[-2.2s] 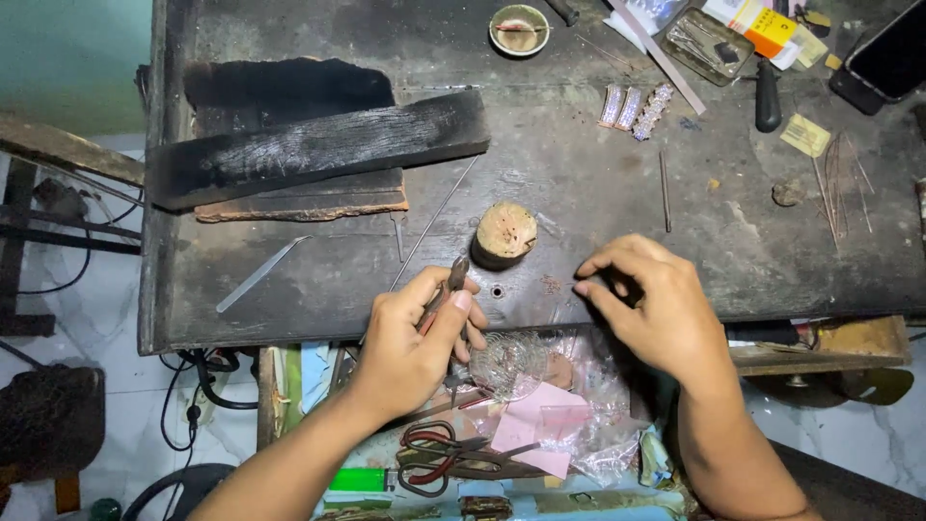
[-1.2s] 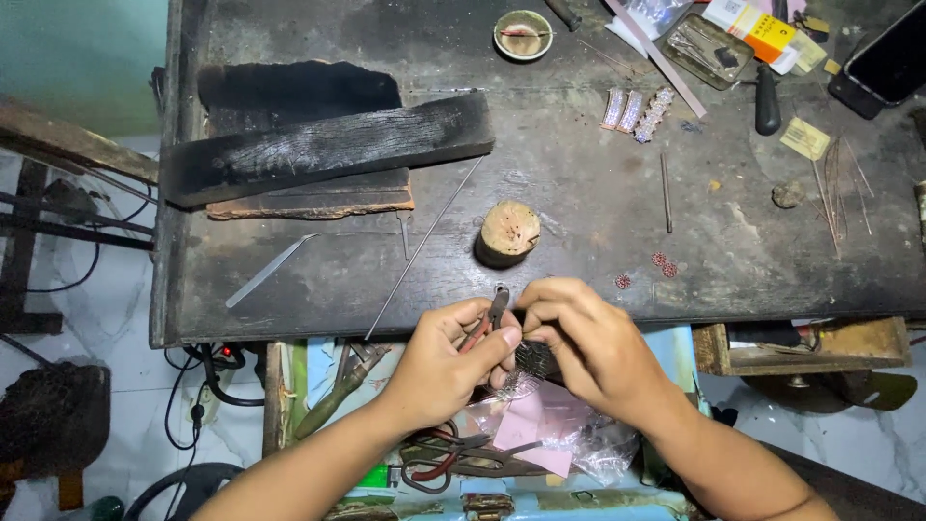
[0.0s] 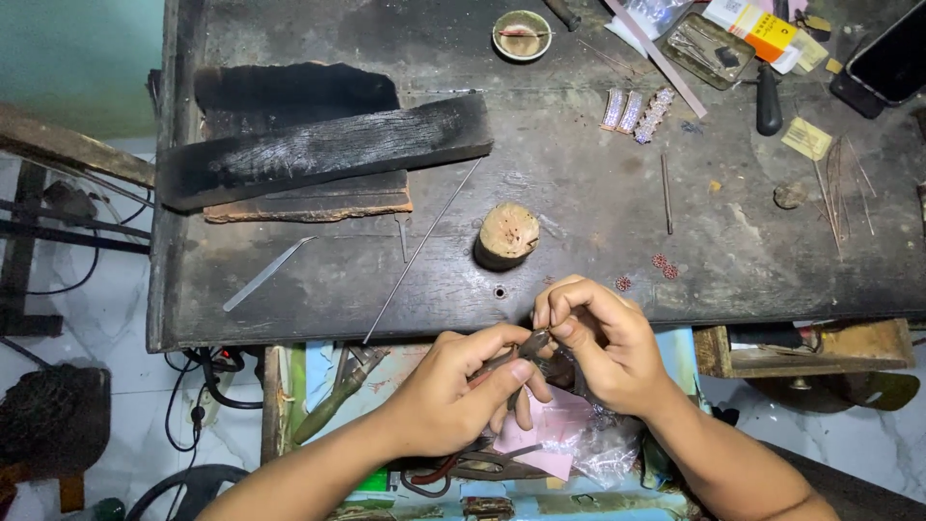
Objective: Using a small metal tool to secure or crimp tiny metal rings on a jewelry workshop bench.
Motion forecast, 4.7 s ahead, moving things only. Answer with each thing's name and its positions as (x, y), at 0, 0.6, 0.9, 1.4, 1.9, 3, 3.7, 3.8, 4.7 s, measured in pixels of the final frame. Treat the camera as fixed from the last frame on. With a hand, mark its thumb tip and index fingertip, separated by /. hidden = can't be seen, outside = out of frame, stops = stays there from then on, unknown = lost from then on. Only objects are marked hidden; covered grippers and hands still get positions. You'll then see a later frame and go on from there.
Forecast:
tiny copper ring: (548, 330) (548, 334) (548, 334) (548, 333) (547, 334) (536, 333) (523, 330) (524, 329) (519, 315)
left hand: (530, 368)/(547, 353) (528, 366)/(547, 359) (529, 366)/(542, 368) (530, 364)/(545, 366) (529, 364)/(550, 360) (526, 361)/(532, 372) (520, 358)/(539, 360) (520, 358)/(539, 357) (517, 347)/(535, 347)
right hand: (558, 319)/(557, 327) (557, 322)/(556, 332) (557, 322)/(556, 332) (554, 320)/(554, 333) (555, 322)/(556, 334) (548, 327)/(538, 330) (532, 343)/(524, 333) (532, 343)/(524, 335) (535, 347)/(516, 311)

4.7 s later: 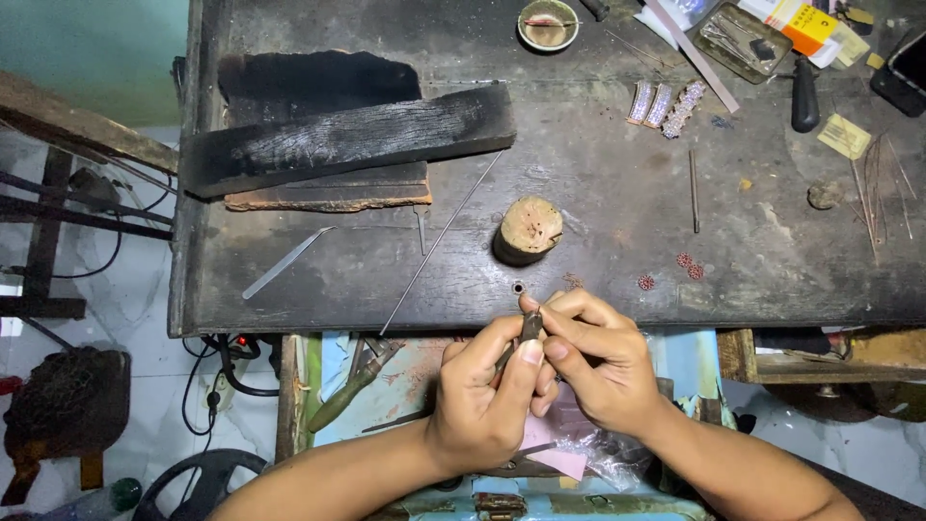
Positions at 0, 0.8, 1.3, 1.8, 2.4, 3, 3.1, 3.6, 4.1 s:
small metal pliers with red handles: (522, 343) (534, 353) (475, 294) (490, 299) (502, 307) (507, 312) (508, 312) (510, 313) (518, 326)
tiny copper ring: (537, 314) (558, 323) hidden hidden hidden hidden hidden hidden hidden
tiny copper ring: hidden hidden hidden hidden hidden hidden (584, 279) (585, 275) (550, 314)
left hand: (535, 346)/(554, 347) (543, 360)/(552, 355) (490, 300)/(501, 286) (508, 308)/(515, 296) (515, 316)/(530, 304) (517, 318)/(530, 311) (518, 319)/(531, 312) (528, 321)/(528, 321) (540, 330)/(540, 330)
right hand: (552, 347)/(534, 310) (569, 323)/(566, 326) (556, 353)/(549, 356) (592, 277)/(594, 285) (588, 287)/(592, 282) (589, 279)/(588, 279) (591, 277)/(590, 275) (594, 274)/(600, 269) (556, 323)/(565, 316)

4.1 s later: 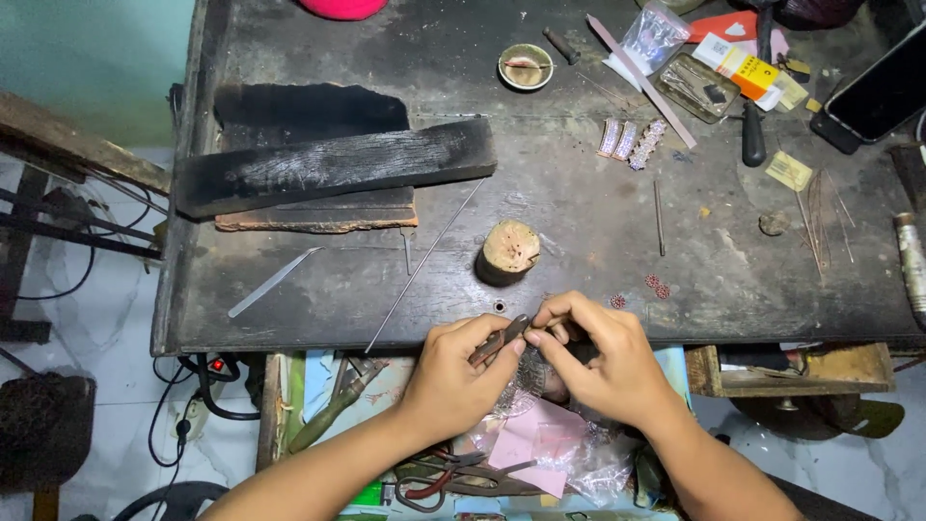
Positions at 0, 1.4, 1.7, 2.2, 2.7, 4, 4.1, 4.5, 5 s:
small metal pliers with red handles: (498, 340) (512, 365) (513, 365) (513, 370) (513, 371) (508, 369) (508, 369) (509, 379) (510, 376)
tiny copper ring: (528, 329) (544, 338) (545, 343) (547, 348) (548, 352) (535, 345) (536, 345) (534, 356) (528, 352)
left hand: (519, 344)/(519, 344) (530, 369)/(541, 374) (530, 371)/(538, 377) (532, 375)/(539, 383) (531, 378)/(538, 389) (522, 371)/(527, 377) (522, 371)/(527, 377) (519, 382)/(525, 398) (523, 379)/(524, 398)
right hand: (534, 337)/(542, 330) (555, 327)/(553, 338) (554, 331)/(549, 339) (553, 337)/(548, 343) (554, 339)/(551, 347) (544, 340)/(537, 342) (543, 340)/(537, 342) (534, 366)/(532, 351) (533, 363)/(523, 348)

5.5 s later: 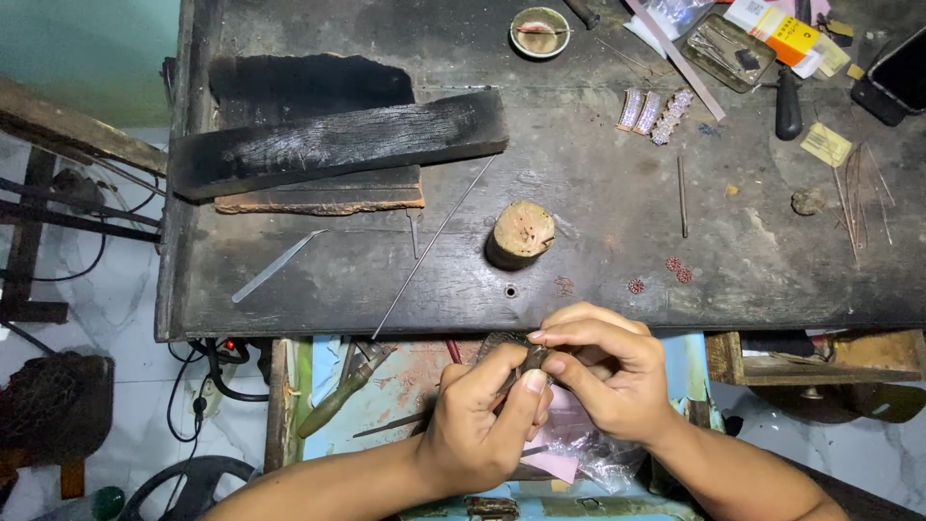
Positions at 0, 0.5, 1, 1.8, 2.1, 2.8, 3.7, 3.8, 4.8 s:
small metal pliers with red handles: (524, 370) (525, 356) (484, 307) (498, 318) (503, 322) (499, 319) (523, 350) (523, 351) (525, 362)
tiny copper ring: (543, 346) (552, 328) hidden hidden hidden hidden hidden hidden hidden
tiny copper ring: hidden hidden hidden (567, 294) (540, 327) (534, 327) (556, 327) (558, 329) (558, 340)
left hand: (537, 376)/(529, 399) (535, 360)/(536, 353) (496, 315)/(499, 308) (524, 326)/(521, 319) (532, 330)/(530, 328) (525, 328)/(526, 335) (542, 358)/(555, 360) (542, 359)/(555, 361) (542, 363)/(540, 386)
right hand: (548, 357)/(539, 343) (561, 327)/(559, 329) (533, 369)/(527, 369) (577, 298)/(588, 278) (551, 327)/(558, 312) (546, 324)/(544, 324) (568, 317)/(564, 325) (567, 318)/(564, 328) (566, 326)/(564, 338)

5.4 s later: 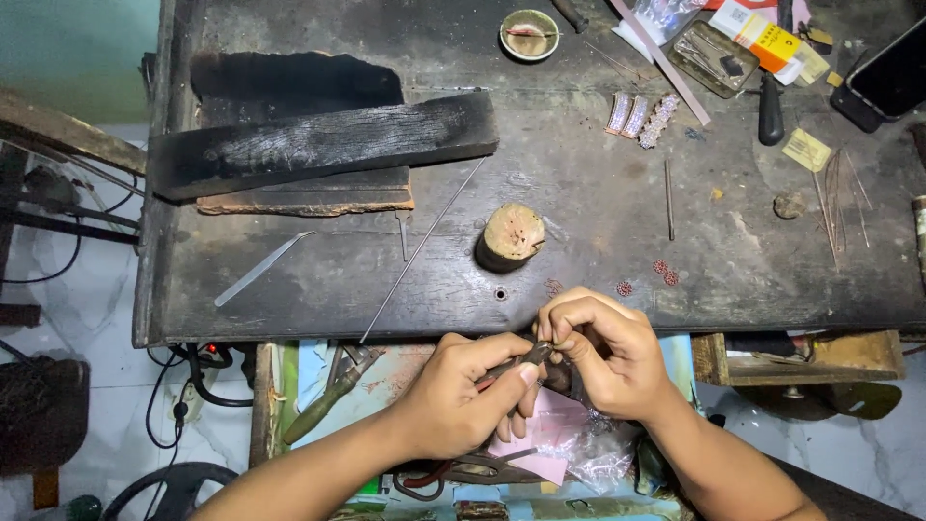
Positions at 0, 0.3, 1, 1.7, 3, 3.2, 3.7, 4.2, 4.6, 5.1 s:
small metal pliers with red handles: (517, 365) (516, 367) (517, 366) (515, 365) (520, 378) (519, 378) (516, 362) (459, 297) (468, 305) (474, 312)
tiny copper ring: (553, 344) (552, 346) (550, 346) (543, 341) (538, 355) (538, 356) (538, 332) hidden hidden hidden
left hand: (534, 370)/(538, 387) (533, 371)/(528, 393) (533, 369)/(524, 392) (531, 368)/(532, 391) (533, 384)/(544, 390) (534, 382)/(545, 392) (534, 362)/(531, 385) (470, 297)/(488, 308) (485, 306)/(499, 314) (492, 312)/(503, 321)
right hand: (563, 333)/(558, 342) (561, 333)/(559, 345) (558, 334)/(556, 341) (549, 335)/(544, 337) (542, 365)/(532, 346) (543, 366)/(531, 347) (545, 332)/(539, 325) (532, 371)/(521, 367) (571, 298)/(569, 283) (572, 293)/(567, 290)

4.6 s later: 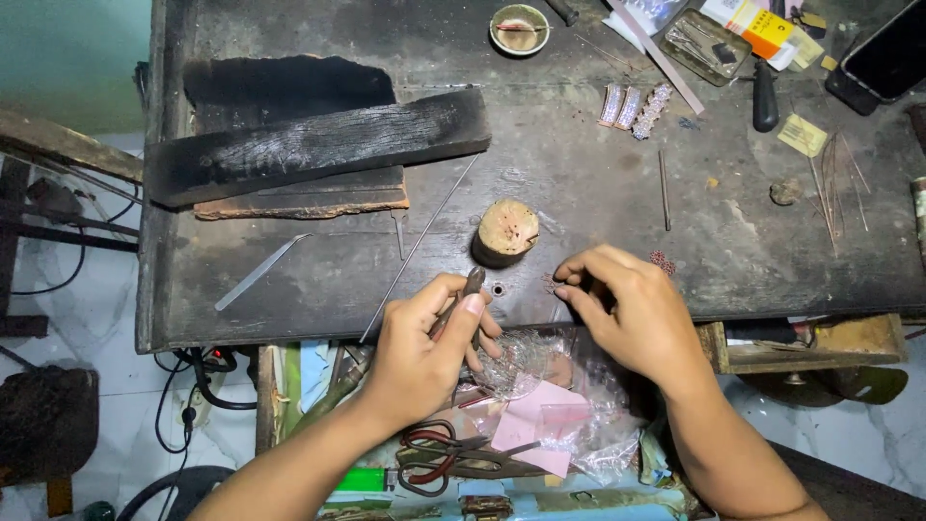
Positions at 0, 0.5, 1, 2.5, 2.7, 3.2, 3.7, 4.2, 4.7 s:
small metal pliers with red handles: (462, 301) (468, 308) (476, 310) (489, 324) (491, 325) (511, 355) (510, 362) stops
tiny copper ring: hidden hidden (561, 280) (522, 328) (524, 329) (544, 330) (546, 341) (548, 345) (537, 340)
left hand: (478, 302)/(493, 309) (485, 307)/(497, 317) (495, 313)/(507, 319) (514, 329)/(524, 326) (516, 336)/(526, 333) (529, 359)/(543, 363) (531, 368)/(540, 375) (529, 371)/(538, 381) (524, 364)/(538, 363)
right hand: (566, 291)/(563, 277) (566, 287)/(562, 284) (571, 281)/(563, 271) (528, 321)/(523, 322) (528, 320)/(526, 328) (553, 319)/(551, 327) (556, 330)/(554, 337) (554, 334)/(552, 342) (545, 333)/(540, 335)

